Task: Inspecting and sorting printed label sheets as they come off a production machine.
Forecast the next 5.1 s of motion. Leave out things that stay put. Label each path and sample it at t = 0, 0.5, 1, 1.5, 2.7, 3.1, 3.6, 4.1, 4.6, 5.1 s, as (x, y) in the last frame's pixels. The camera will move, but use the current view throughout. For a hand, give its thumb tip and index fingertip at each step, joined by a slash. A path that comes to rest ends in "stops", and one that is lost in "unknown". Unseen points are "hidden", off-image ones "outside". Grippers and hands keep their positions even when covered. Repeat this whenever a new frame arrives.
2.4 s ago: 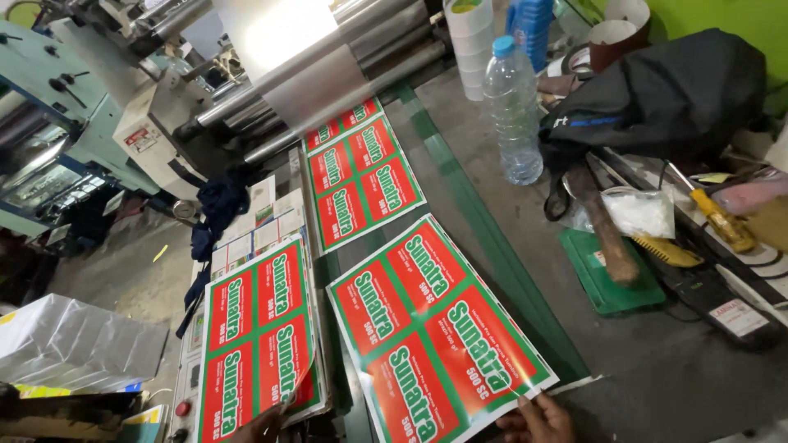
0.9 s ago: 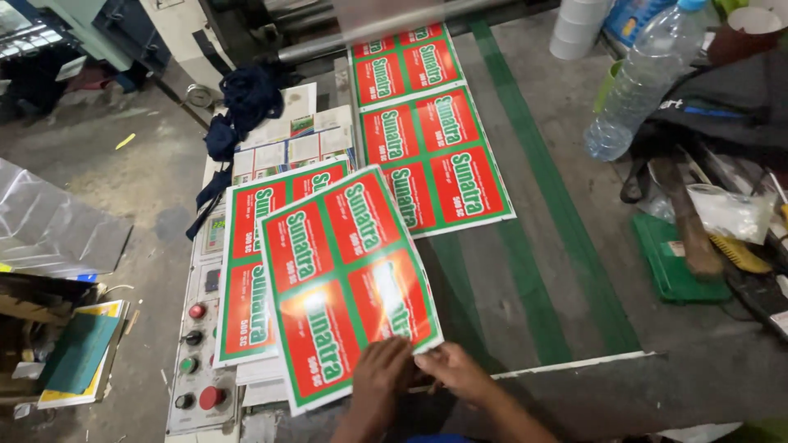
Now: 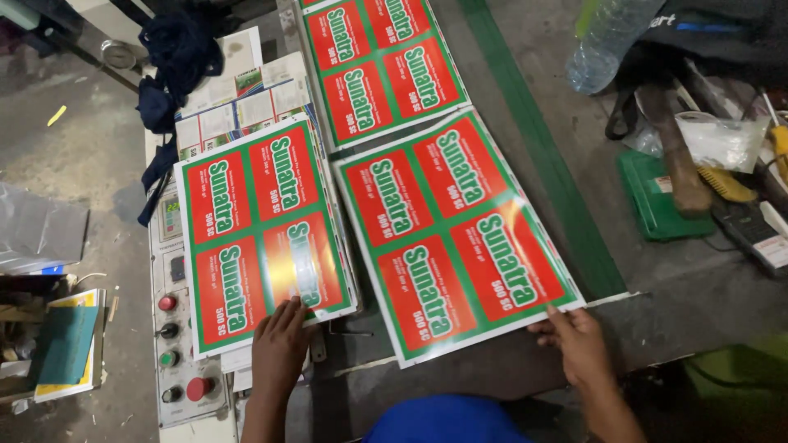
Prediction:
red and green label sheet: (448, 234) (354, 257) (241, 103) (241, 103) (241, 103) (241, 103) (241, 103) (241, 103) (241, 103) hidden
red and green label sheet: (261, 231) (252, 232) (239, 240) (310, 274) (389, 257) (335, 234) stops
red and green label sheet: hidden hidden hidden (209, 222) (250, 239) (233, 252) (295, 290) (337, 283) (444, 251) (419, 240)
red and green label sheet: hidden hidden hidden hidden hidden hidden (95, 310) (95, 310) (95, 310) (145, 309)
left hand: (311, 327)/(300, 301) (294, 316)/(293, 309) (282, 316)/(278, 307) (418, 333)/(413, 313) (319, 312)/(320, 306) (307, 313)/(303, 305) (428, 334)/(423, 322) (405, 325)/(399, 316) (341, 316)/(329, 295) (319, 312)/(321, 305)
right hand: (549, 309)/(542, 303) (528, 279)/(523, 271) (502, 232)/(497, 227) (430, 317)/(423, 313) (538, 288)/(532, 282) (523, 264)/(516, 256) (445, 314)/(435, 308) (489, 302)/(483, 298) (573, 310)/(569, 301) (549, 286)/(546, 278)

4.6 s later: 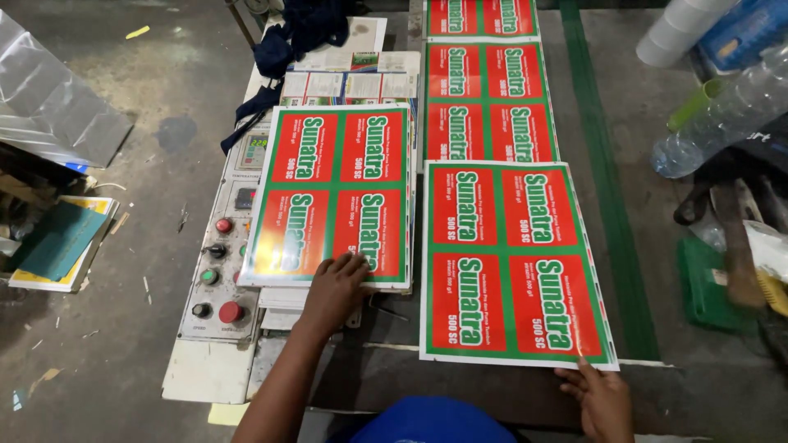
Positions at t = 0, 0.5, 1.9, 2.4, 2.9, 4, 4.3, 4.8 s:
red and green label sheet: (508, 255) (497, 235) outside stops
red and green label sheet: (335, 190) (332, 188) (436, 248) (498, 255) (514, 251) (485, 164) (482, 123) (450, 60)
red and green label sheet: hidden hidden (317, 188) (317, 188) (330, 187) (322, 177) (318, 172) (336, 186)
left hand: (371, 291)/(366, 268) (356, 280)/(360, 274) (416, 307)/(417, 291) (372, 288)/(369, 269) (359, 275)/(360, 274) (360, 277)/(358, 266) (355, 273)/(354, 264) (422, 294)/(422, 281)
right hand: (581, 358)/(578, 349) (566, 328)/(563, 321) (521, 328)/(515, 318) (577, 349)/(572, 339) (583, 355)/(578, 349) (539, 252)/(537, 247) (534, 199)/(529, 198) (469, 290)/(462, 280)

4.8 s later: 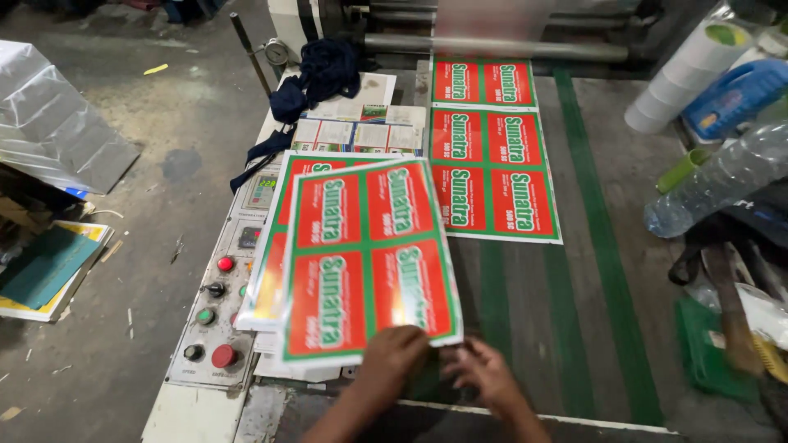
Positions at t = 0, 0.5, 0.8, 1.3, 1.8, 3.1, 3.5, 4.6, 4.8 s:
red and green label sheet: (367, 256) (465, 293) (511, 302) (497, 259) (488, 104) stops
red and green label sheet: (273, 234) (273, 234) (273, 234) (336, 247) (333, 251) (511, 324) (501, 326) (483, 308) (483, 308)
red and green label sheet: hidden hidden hidden hidden (380, 302) (332, 254) (335, 260) (325, 300) (352, 342)
left hand: (426, 356)/(426, 342) (406, 345)/(408, 333) (382, 352)/(371, 314) (363, 336)/(365, 331) (340, 306)/(338, 304) (374, 352)/(373, 329) (369, 346)/(368, 339) (365, 359)/(366, 343) (425, 382)/(426, 367)
right hand: (469, 351)/(461, 339) (540, 370)/(536, 362) (578, 393)/(574, 385) (549, 328)/(546, 321) (537, 368)/(532, 354) (594, 405)/(590, 399) (576, 397)/(572, 392) (526, 330)/(519, 320) (466, 377)/(457, 362)

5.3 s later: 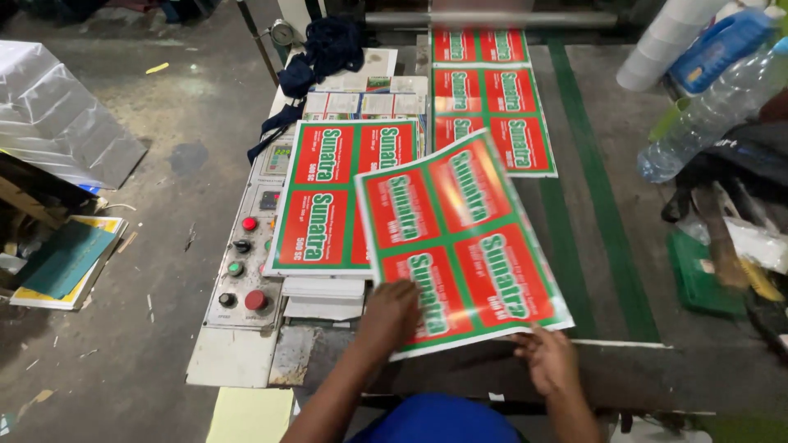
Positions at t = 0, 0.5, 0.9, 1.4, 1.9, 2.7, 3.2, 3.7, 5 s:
red and green label sheet: (456, 244) (521, 234) (506, 202) (507, 63) stops
red and green label sheet: (332, 191) (332, 191) (332, 191) (357, 166) (342, 167) (454, 195) (533, 197) (539, 76) (539, 76)
red and green label sheet: hidden hidden hidden hidden (358, 167) (358, 167) (358, 167) (378, 165) (541, 273)
left hand: (421, 312)/(419, 292) (360, 287)/(356, 264) (361, 286)/(357, 265) (349, 270)/(351, 270) (335, 236)/(328, 236) (431, 318)/(429, 291) (371, 279)/(371, 258) (361, 265)/(364, 260) (380, 283)/(369, 254)
right hand: (534, 325)/(531, 321) (592, 336)/(588, 328) (561, 287)/(560, 283) (550, 248)/(543, 243) (532, 304)/(526, 292) (514, 327)/(506, 320) (567, 307)/(560, 305) (539, 254)/(532, 252) (601, 357)/(598, 348)

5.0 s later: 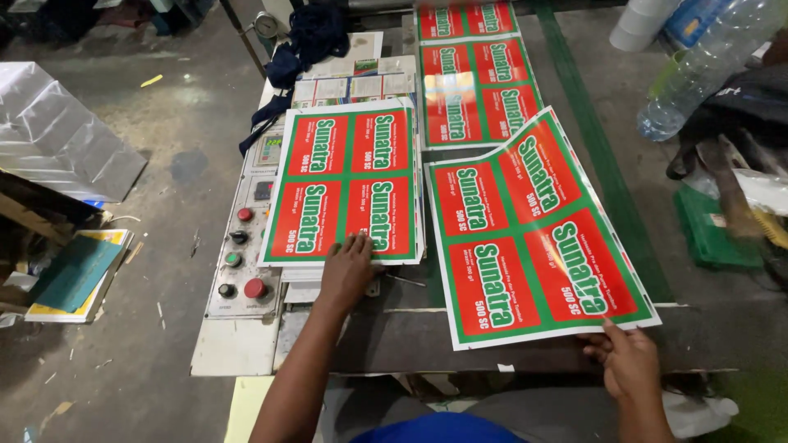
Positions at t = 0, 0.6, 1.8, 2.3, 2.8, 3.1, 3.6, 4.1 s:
red and green label sheet: (529, 234) (504, 195) (494, 97) stops
red and green label sheet: (345, 180) (342, 182) (463, 238) (537, 252) (516, 213) (449, 17) stops
red and green label sheet: hidden hidden (329, 179) (345, 182) (357, 202) (373, 216) (434, 257) (522, 264)
left hand: (380, 265)/(368, 238) (361, 261)/(360, 261) (402, 282)/(405, 265) (357, 270)/(359, 262) (377, 277)/(373, 274) (408, 302)/(408, 290) (471, 343)/(471, 332) (388, 272)/(361, 238)
right hand: (606, 321)/(603, 313) (561, 254)/(558, 245) (548, 316)/(543, 309) (612, 349)/(606, 341) (581, 283)/(576, 276) (568, 294)/(559, 282) (520, 324)/(512, 317) (602, 340)/(595, 329)

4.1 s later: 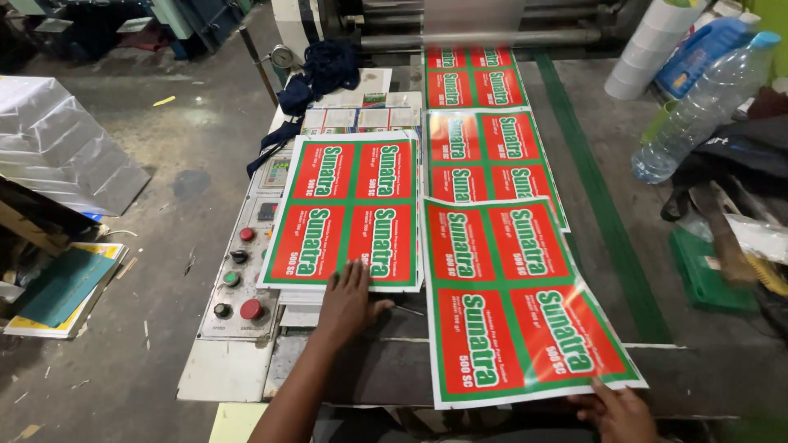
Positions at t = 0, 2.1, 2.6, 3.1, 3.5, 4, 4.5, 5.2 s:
red and green label sheet: (520, 295) (469, 142) stops
red and green label sheet: (348, 207) (458, 271) (478, 268) (498, 264) (513, 261) (513, 216) stops
red and green label sheet: hidden (337, 206) (347, 213) (340, 225) (351, 239) (384, 254) (455, 289) (542, 296)
red and green label sheet: hidden hidden hidden hidden hidden (295, 300) (331, 254) (362, 237)
left hand: (388, 298)/(363, 263) (397, 294)/(394, 271) (370, 292)/(368, 289) (360, 303)/(361, 297) (366, 307)/(364, 299) (434, 347)/(441, 326) (441, 354)/(441, 339) (366, 324)/(368, 307)

